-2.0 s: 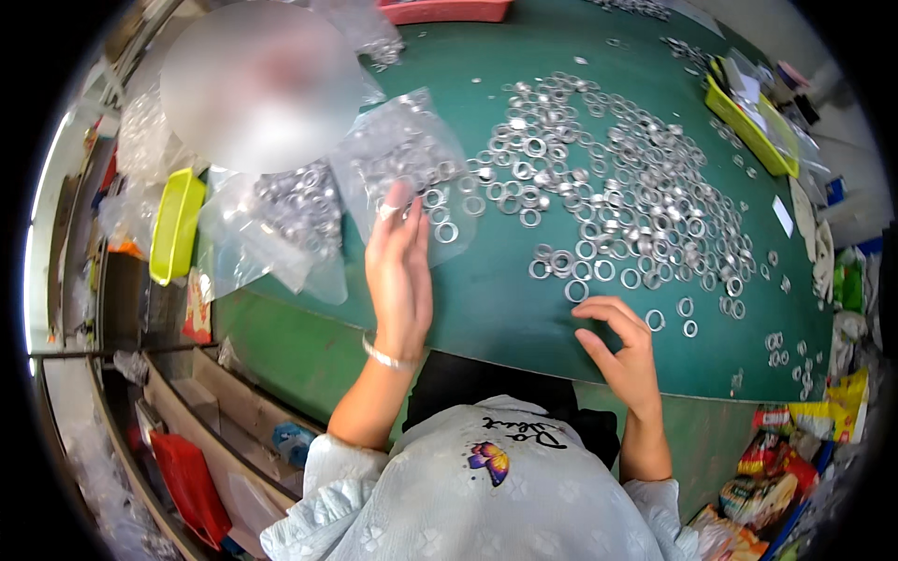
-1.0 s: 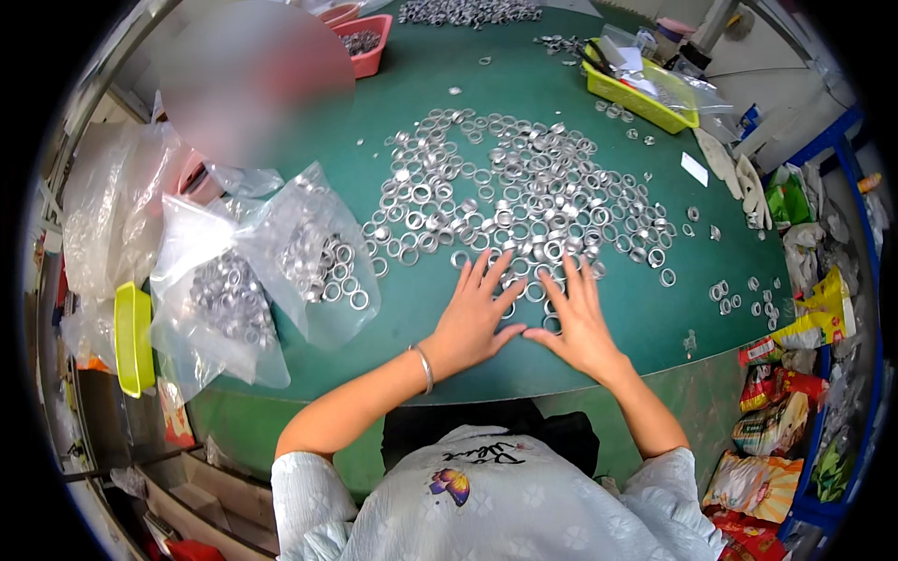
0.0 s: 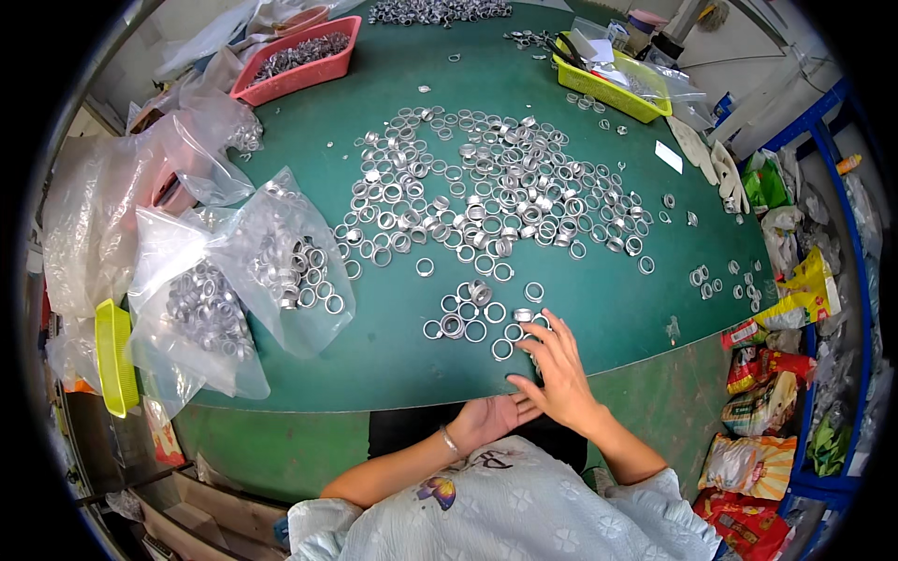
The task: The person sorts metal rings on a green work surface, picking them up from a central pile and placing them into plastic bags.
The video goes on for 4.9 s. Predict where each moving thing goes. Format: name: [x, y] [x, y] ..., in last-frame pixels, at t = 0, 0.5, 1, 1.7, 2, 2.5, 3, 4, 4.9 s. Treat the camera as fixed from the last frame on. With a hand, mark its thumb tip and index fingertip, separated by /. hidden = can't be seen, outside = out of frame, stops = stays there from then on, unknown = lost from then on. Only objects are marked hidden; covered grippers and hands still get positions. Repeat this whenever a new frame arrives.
handful of metal rings: [521, 334] [509, 351] [487, 395] [474, 424] [388, 401] hidden hidden hidden hidden
handful of metal rings: [463, 313] [463, 313] [463, 313] [463, 313] [463, 311] [464, 323] [472, 395] [452, 434] hidden
left hand: [504, 369]/[538, 371] [494, 367]/[536, 369] [482, 373]/[517, 378] [481, 400]/[498, 413] [375, 363]/[406, 384] [402, 378]/[424, 365] [447, 379]/[479, 380] [445, 410]/[465, 412] [460, 339]/[460, 291]
right hand: [515, 378]/[518, 337] [500, 381]/[501, 351] [488, 422]/[480, 407] [471, 370]/[462, 327] [451, 352]/[443, 316] [458, 346]/[450, 314] [478, 420]/[459, 392] [483, 401]/[477, 394] [592, 240]/[612, 199]

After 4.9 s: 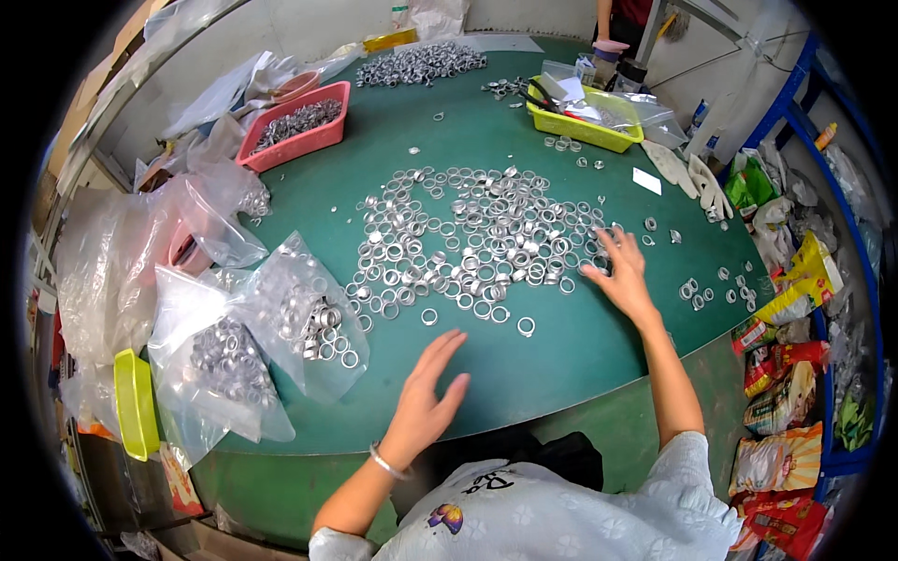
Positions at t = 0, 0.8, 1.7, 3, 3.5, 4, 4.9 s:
handful of metal rings: hidden hidden [532, 342] [516, 436] [512, 441] [510, 445] [490, 443]
left hand: [465, 376]/[460, 334] [460, 372]/[474, 341] [516, 414]/[546, 420] [494, 404]/[534, 404] [494, 416]/[521, 412] [488, 407]/[527, 406] [493, 420]/[526, 423]
right hand: [579, 272]/[593, 232] [512, 388]/[499, 341] [543, 380]/[545, 336] [501, 405]/[495, 366] [515, 463]/[511, 450] [490, 420]/[478, 384] [503, 469]/[487, 456]

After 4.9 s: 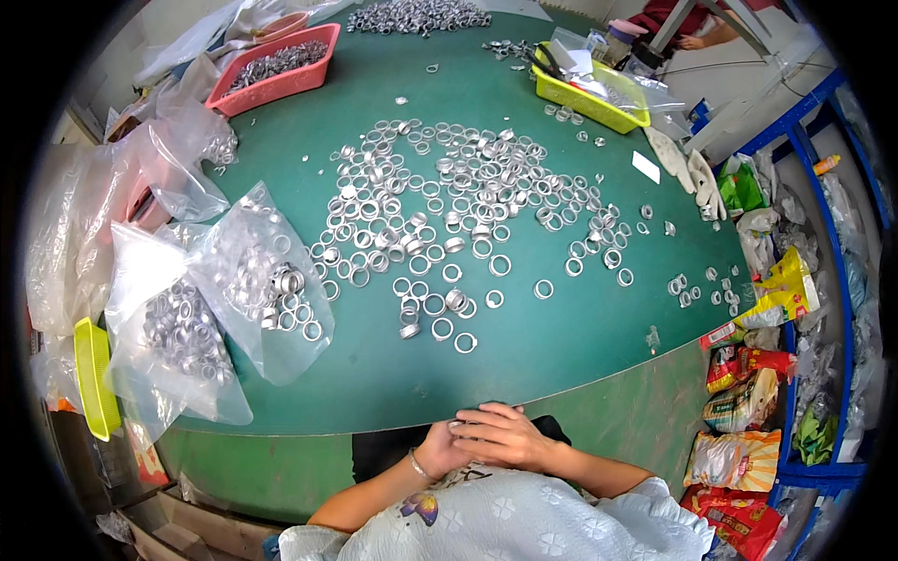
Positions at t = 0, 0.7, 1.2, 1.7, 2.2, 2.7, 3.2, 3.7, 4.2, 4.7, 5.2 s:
handful of metal rings: [460, 426] [456, 445] [329, 372] [267, 289] hidden hidden hidden hidden hidden hidden hidden
wide silver ring: hidden hidden hidden hidden hidden [299, 325] [341, 332] [346, 369] [324, 379] [352, 386] [374, 385]
narrow silver ring: hidden hidden hidden hidden hidden hidden hidden hidden [370, 318] [378, 374] [401, 377]
left hand: [464, 400]/[498, 405] [459, 416]/[473, 419] [306, 355]/[317, 331] [274, 305]/[256, 281] [287, 292]/[274, 285] [293, 318]/[297, 314] [329, 347]/[336, 335] [354, 389]/[312, 357] [338, 398]/[285, 355] [356, 399]/[324, 377] [351, 402]/[348, 359]
right hand: [475, 456]/[459, 443] [458, 447]/[449, 429] [469, 400]/[470, 369] [480, 385]/[476, 363] [477, 382]/[473, 364] [474, 384]/[468, 366] [409, 368]/[397, 336] [355, 301]/[342, 273] [362, 318]/[347, 304] [372, 394]/[349, 363] [384, 393]/[360, 358]

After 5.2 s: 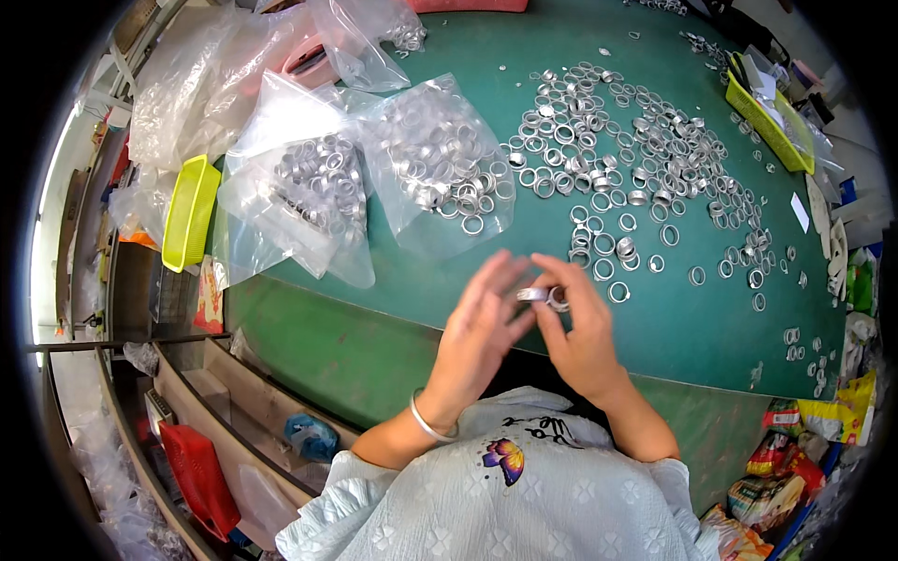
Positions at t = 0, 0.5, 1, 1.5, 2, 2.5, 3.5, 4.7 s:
wide silver ring: [530, 295] [306, 276] [301, 217] hidden hidden hidden hidden hidden
wide silver ring: hidden hidden hidden hidden hidden [483, 226] [543, 312] [277, 212]
left hand: [503, 301]/[514, 258] [302, 256]/[300, 244] [285, 225]/[293, 212] [296, 236]/[282, 204] [403, 163]/[406, 147] [472, 235]/[480, 220] [529, 325]/[534, 314] [284, 219]/[277, 218]
right hand: [532, 308]/[528, 262] [512, 351]/[511, 314] [518, 327]/[516, 310] [516, 328]/[515, 312] [511, 330]/[511, 313] [514, 334]/[511, 314] [532, 328]/[549, 291] [528, 317]/[528, 303]

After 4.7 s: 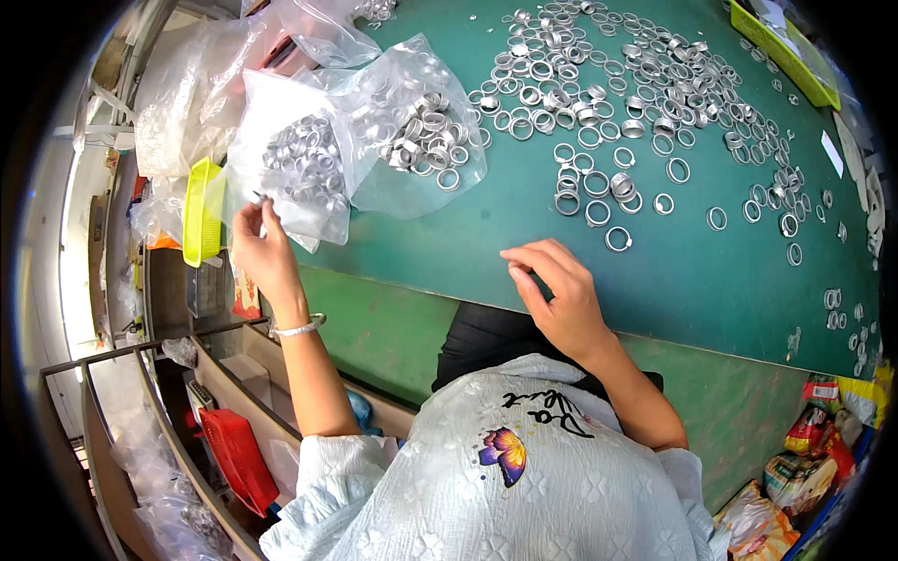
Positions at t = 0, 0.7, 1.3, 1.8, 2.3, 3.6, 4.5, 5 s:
wide silver ring: hidden hidden hidden [454, 220] [486, 245] hidden hidden hidden
wide silver ring: hidden hidden hidden hidden hidden hidden [467, 192] [292, 224]
left hand: [268, 204]/[263, 205] [402, 174]/[390, 144] [393, 159]/[384, 136] [459, 211]/[445, 175] [487, 233]/[495, 228] [472, 144]/[466, 135] [437, 188]/[489, 188] [295, 231]/[287, 216]

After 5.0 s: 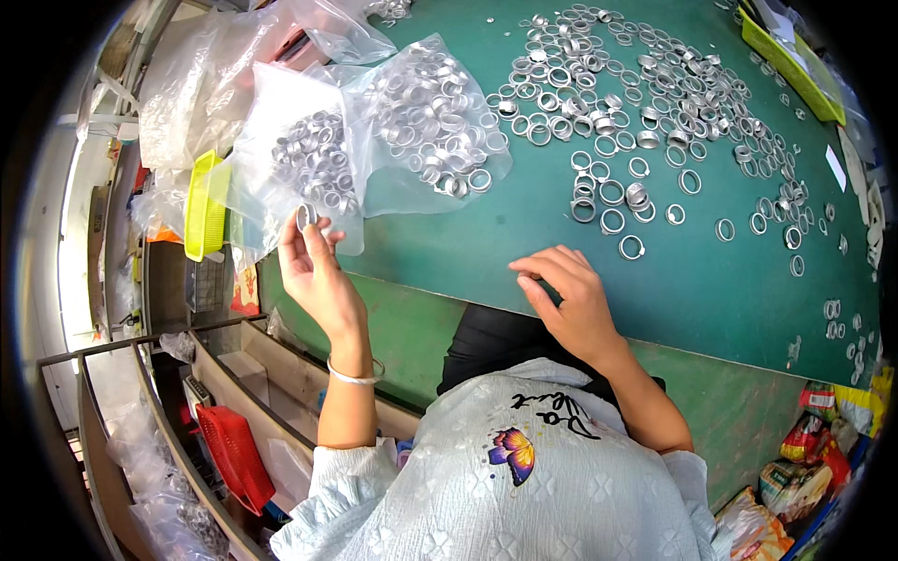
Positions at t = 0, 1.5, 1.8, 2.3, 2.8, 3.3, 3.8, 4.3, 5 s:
clear plastic bag of metal rings: [428, 122] [414, 120] [407, 95] [408, 104] [411, 111] [418, 116] [429, 116] stops
wide silver ring: hidden hidden hidden hidden hidden [455, 144] [467, 208] [306, 207] hidden
left hand: [309, 225]/[300, 209] [424, 179]/[443, 210] [368, 128]/[409, 161] [394, 166]/[436, 195] [412, 188]/[451, 213] [432, 201]/[461, 224] [467, 229]/[471, 198] [317, 220]/[293, 206] [465, 193]/[466, 164]
right hand: [524, 282]/[522, 270] [468, 100]/[475, 97] [450, 17]/[462, 25] [440, 153]/[449, 143] [447, 124]/[452, 107] [452, 154]/[453, 149] [473, 230]/[462, 173] [492, 257]/[473, 223] [559, 147]/[550, 108]

